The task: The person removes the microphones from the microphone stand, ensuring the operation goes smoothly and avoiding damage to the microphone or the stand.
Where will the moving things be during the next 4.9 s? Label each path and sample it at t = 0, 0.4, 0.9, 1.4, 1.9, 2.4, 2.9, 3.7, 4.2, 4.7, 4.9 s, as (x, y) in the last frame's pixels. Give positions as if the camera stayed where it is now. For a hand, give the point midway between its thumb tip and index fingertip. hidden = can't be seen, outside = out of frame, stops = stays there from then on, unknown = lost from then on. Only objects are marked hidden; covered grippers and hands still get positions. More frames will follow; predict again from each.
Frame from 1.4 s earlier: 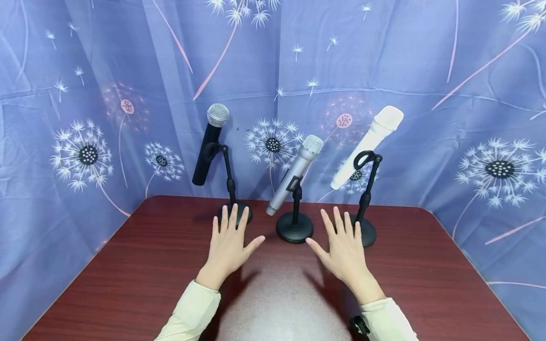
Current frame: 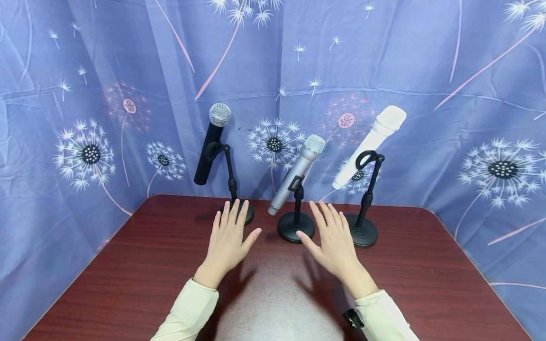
left hand: (256, 215) (254, 212) (249, 205) (243, 198) (234, 189) (225, 179) (215, 167) (208, 148) (210, 132) (218, 134) (219, 135)
right hand: (307, 218) (300, 212) (285, 207) (271, 201) (258, 190) (252, 183) (247, 180) (239, 171) (237, 175) (233, 182) (234, 182)

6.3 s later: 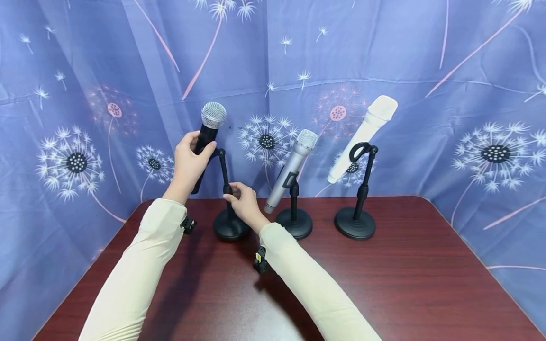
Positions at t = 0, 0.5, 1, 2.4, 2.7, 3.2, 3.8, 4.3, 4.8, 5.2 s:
black microphone with silver mesh head: (204, 148) (204, 151) (210, 157) (225, 166) (226, 165) (219, 168) (215, 189) (215, 213) (216, 231) (217, 245)
black stand with ring holder: (228, 190) (230, 196) (234, 206) (252, 216) (253, 217) (254, 213) (257, 209) (255, 203) (252, 200) (250, 197)
left hand: (213, 136) (214, 140) (221, 146) (234, 158) (232, 157) (224, 155) (217, 170) (217, 193) (220, 210) (223, 224)
right hand: (228, 189) (230, 196) (234, 207) (251, 217) (252, 217) (253, 216) (255, 209) (254, 204) (250, 199) (249, 196)

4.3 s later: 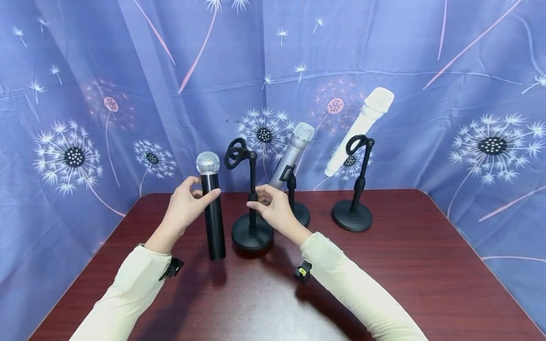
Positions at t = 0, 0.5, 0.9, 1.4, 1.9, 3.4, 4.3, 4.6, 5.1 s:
black microphone with silver mesh head: (212, 207) (214, 225) (215, 239) (215, 254) (214, 266) (214, 279) stops
black stand with ring holder: (253, 197) (249, 194) (247, 191) (247, 190) (242, 187) (233, 187) stops
left hand: (215, 188) (218, 204) (221, 217) (223, 232) (223, 243) (226, 255) (226, 250) (219, 236) (202, 159)
right hand: (251, 198) (248, 193) (246, 190) (247, 188) (241, 186) (233, 185) stops

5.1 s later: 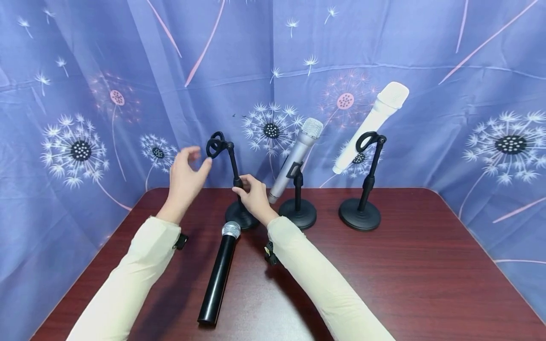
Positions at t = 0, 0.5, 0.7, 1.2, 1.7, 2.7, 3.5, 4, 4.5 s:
left hand: (208, 155) (225, 135) (226, 137) (227, 138) (228, 143) (229, 147) (231, 156) (234, 164) (233, 165)

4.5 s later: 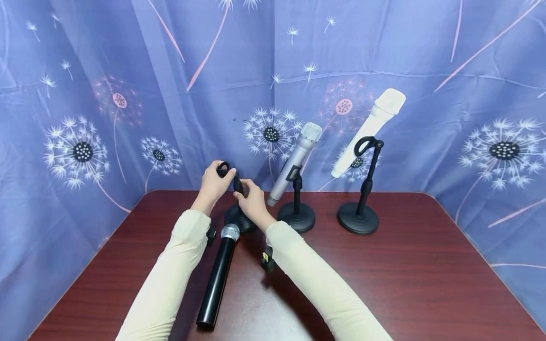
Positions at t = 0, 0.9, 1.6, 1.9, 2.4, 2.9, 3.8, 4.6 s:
left hand: (233, 167) (231, 165) (231, 166) (231, 165) (237, 160) (253, 160) (298, 156) (299, 157)
right hand: (238, 187) (244, 206) (267, 204) (278, 198) (300, 186) (309, 181) (300, 191) (297, 194)

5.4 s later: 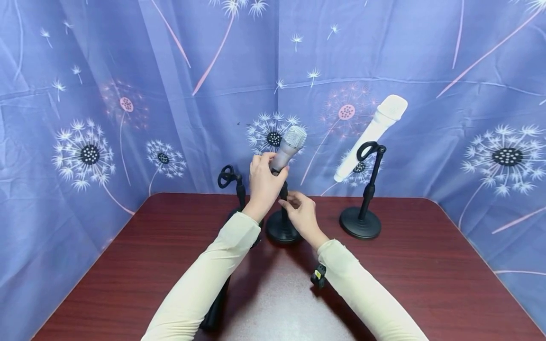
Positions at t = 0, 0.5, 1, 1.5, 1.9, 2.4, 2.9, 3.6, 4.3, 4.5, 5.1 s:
silver microphone: (276, 168) (272, 170) (273, 170) (274, 168) (273, 170) (268, 182) (260, 206) (253, 233) (249, 259) (248, 266) (245, 275)
left hand: (286, 161) (283, 162) (281, 161) (282, 161) (280, 163) (275, 176) (263, 192) (257, 217) (254, 245) (254, 251) (252, 259)

